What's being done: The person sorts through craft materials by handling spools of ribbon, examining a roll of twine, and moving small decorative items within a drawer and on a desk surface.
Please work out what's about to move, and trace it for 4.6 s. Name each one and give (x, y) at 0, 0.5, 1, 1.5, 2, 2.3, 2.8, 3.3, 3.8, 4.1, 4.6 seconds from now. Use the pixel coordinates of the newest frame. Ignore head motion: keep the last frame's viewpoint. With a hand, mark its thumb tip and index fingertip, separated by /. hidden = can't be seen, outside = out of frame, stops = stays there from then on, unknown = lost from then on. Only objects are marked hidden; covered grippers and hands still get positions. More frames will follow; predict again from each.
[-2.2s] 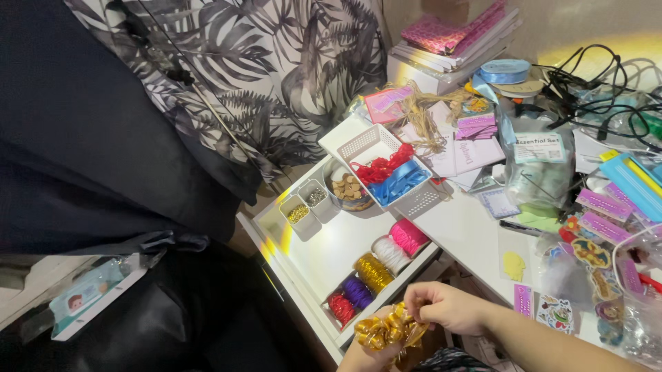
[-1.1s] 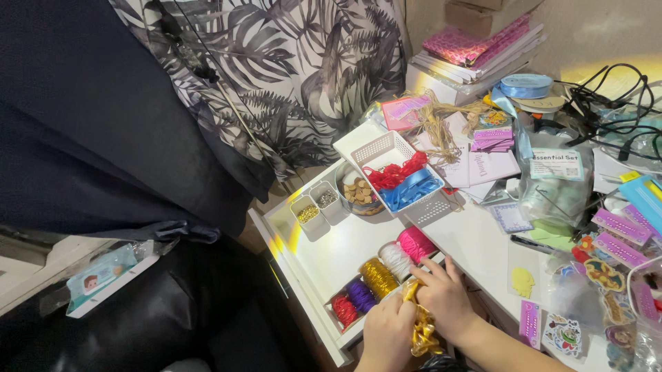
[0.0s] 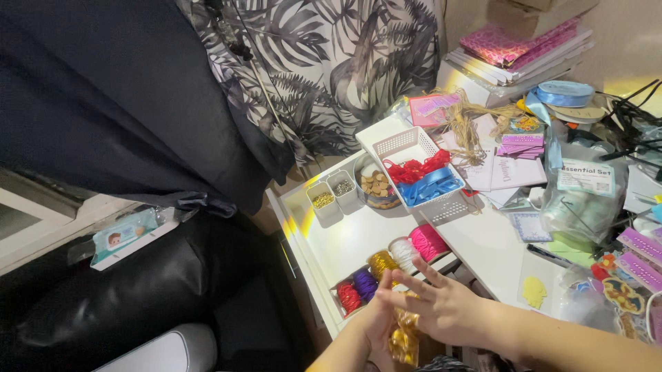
gold ribbon bundle: (404, 336) (409, 311) (398, 285) (380, 282) (387, 301) (391, 306) (393, 304) (382, 311) (375, 313) (372, 305) (377, 300)
left hand: (392, 279)/(430, 286) (410, 317)/(415, 298) (409, 316)/(385, 278) (385, 297)/(366, 282) (383, 316)/(384, 296) (383, 331)/(390, 303) (387, 323)/(387, 304) (400, 337)/(382, 301) (375, 328)/(377, 305) (382, 318)/(374, 298) (365, 303)/(378, 296)
right hand: (418, 316)/(409, 324) (419, 307)/(420, 305) (408, 298)/(411, 301) (371, 290)/(378, 267) (386, 313)/(394, 320) (390, 318)/(391, 321) (398, 320)/(404, 328) (392, 322)/(390, 329) (388, 321)/(381, 333) (388, 318)/(380, 317) (392, 316)/(387, 321)

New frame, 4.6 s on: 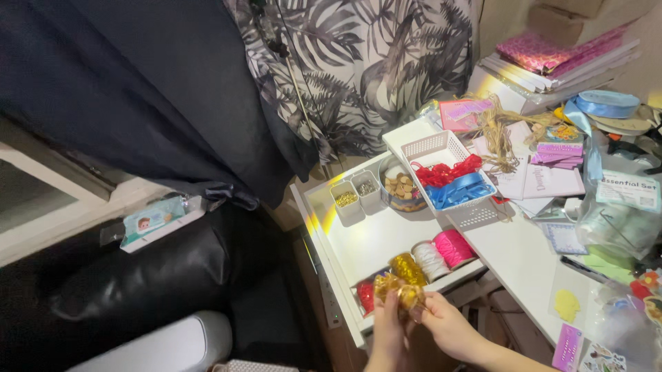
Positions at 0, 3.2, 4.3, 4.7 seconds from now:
gold ribbon bundle: (400, 295) (430, 159) (431, 149) (431, 149)
right hand: (414, 312)/(409, 317) (452, 169)/(450, 163) (623, 126)/(619, 123) (644, 121)/(635, 116)

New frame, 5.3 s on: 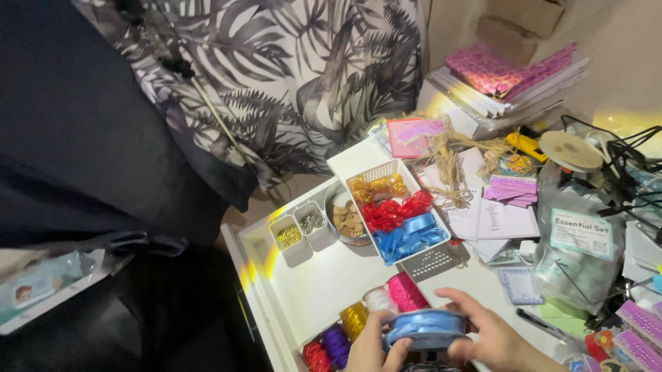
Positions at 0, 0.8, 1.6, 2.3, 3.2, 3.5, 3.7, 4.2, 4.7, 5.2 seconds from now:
gold ribbon bundle: (379, 188) (379, 188) (379, 188) (379, 188) (379, 188) (379, 188) (381, 183) (410, 202) (390, 218) (390, 218)
blue ribbon spool: (425, 330) (445, 333) (405, 312) (345, 276) (405, 260) (426, 211) (429, 185) (386, 169) (387, 184) (377, 189)
left hand: (411, 345)/(397, 324) outside outside/(346, 329) (339, 297)/(334, 285) (402, 277)/(390, 257) (418, 233)/(399, 206) (415, 226)/(387, 188) (414, 233)/(397, 211) (369, 190)/(372, 166) (371, 200)/(347, 173)
right hand: (450, 355)/(439, 298) (459, 357)/(449, 325) (439, 315)/(401, 309) (398, 333)/(392, 334) (435, 250)/(428, 244) (447, 213)/(447, 196) (446, 182)/(444, 164) (400, 160)/(395, 149) (400, 201)/(393, 196) (438, 179)/(437, 168)

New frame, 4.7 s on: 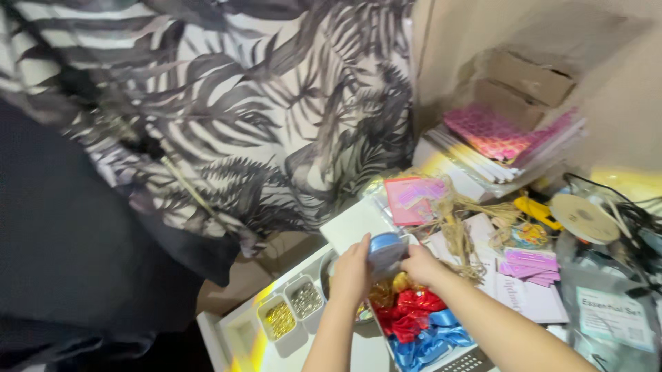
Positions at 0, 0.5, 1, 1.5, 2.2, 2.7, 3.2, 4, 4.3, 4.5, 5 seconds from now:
blue ribbon spool: (386, 251) (374, 256) (374, 256) (374, 256) (374, 256) (374, 256) (374, 256) (374, 256) (374, 256) (374, 256) (356, 344)
tan cardboard ribbon spool: (585, 218) (585, 218) (594, 218) (402, 272) (375, 304) outside outside outside outside outside outside
white perforated plastic basket: (416, 308) (416, 303) (414, 304) (415, 306) (405, 330) outside outside outside outside outside outside
left hand: (369, 271)/(370, 241) (371, 275)/(341, 244) (373, 310)/(352, 283) (399, 358)/(380, 316) outside/(372, 344) outside outside outside outside/(294, 361) outside/(286, 368) outside/(327, 370)
right hand: (402, 273)/(393, 265) (444, 251)/(441, 237) (584, 232)/(583, 230) (429, 264)/(410, 255) (409, 300)/(402, 269) (454, 364)/(443, 346) outside outside outside outside outside/(366, 347)

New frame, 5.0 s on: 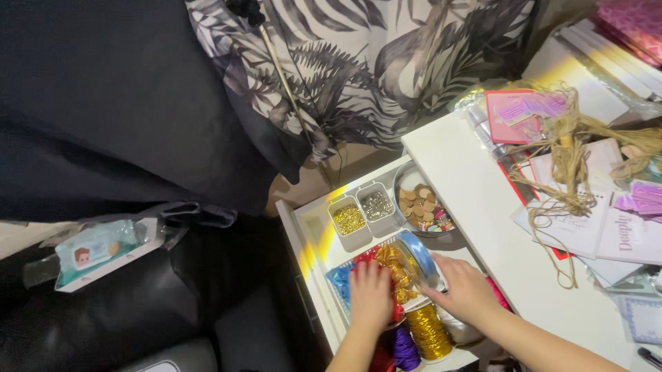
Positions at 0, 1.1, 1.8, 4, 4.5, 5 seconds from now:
jute twine bundle: (572, 181) (572, 181) (572, 181) (572, 181) (577, 171) (573, 230)
left hand: (385, 300)/(387, 274) (387, 291)/(388, 283) (415, 315)/(419, 287) unknown
right hand: (422, 295)/(432, 261) (422, 271)/(421, 248) (429, 303)/(427, 268) outside (546, 200)/(559, 173) (580, 237)/(564, 229)

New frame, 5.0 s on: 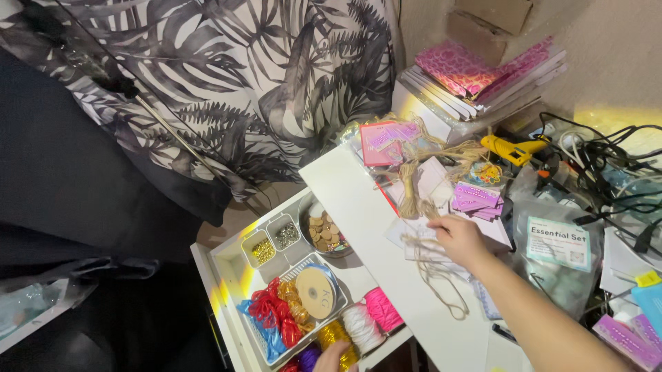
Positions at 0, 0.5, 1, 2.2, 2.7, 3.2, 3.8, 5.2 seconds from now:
jute twine bundle: (431, 229) (444, 298) (365, 366) (358, 344) (372, 258) (357, 327) (382, 285) (350, 299)
left hand: (358, 368)/(348, 346) (416, 304)/(430, 299) (369, 352)/(363, 333) (325, 357)/(338, 351) outside (338, 357)/(342, 365) (359, 362)/(369, 357) (378, 348)/(330, 291)
right hand: (440, 235)/(430, 230) (446, 300)/(448, 268) (426, 363)/(414, 355) (355, 323)/(346, 336) (362, 261)/(360, 261) (358, 367)/(342, 327) (377, 270)/(374, 279) (339, 298)/(333, 301)

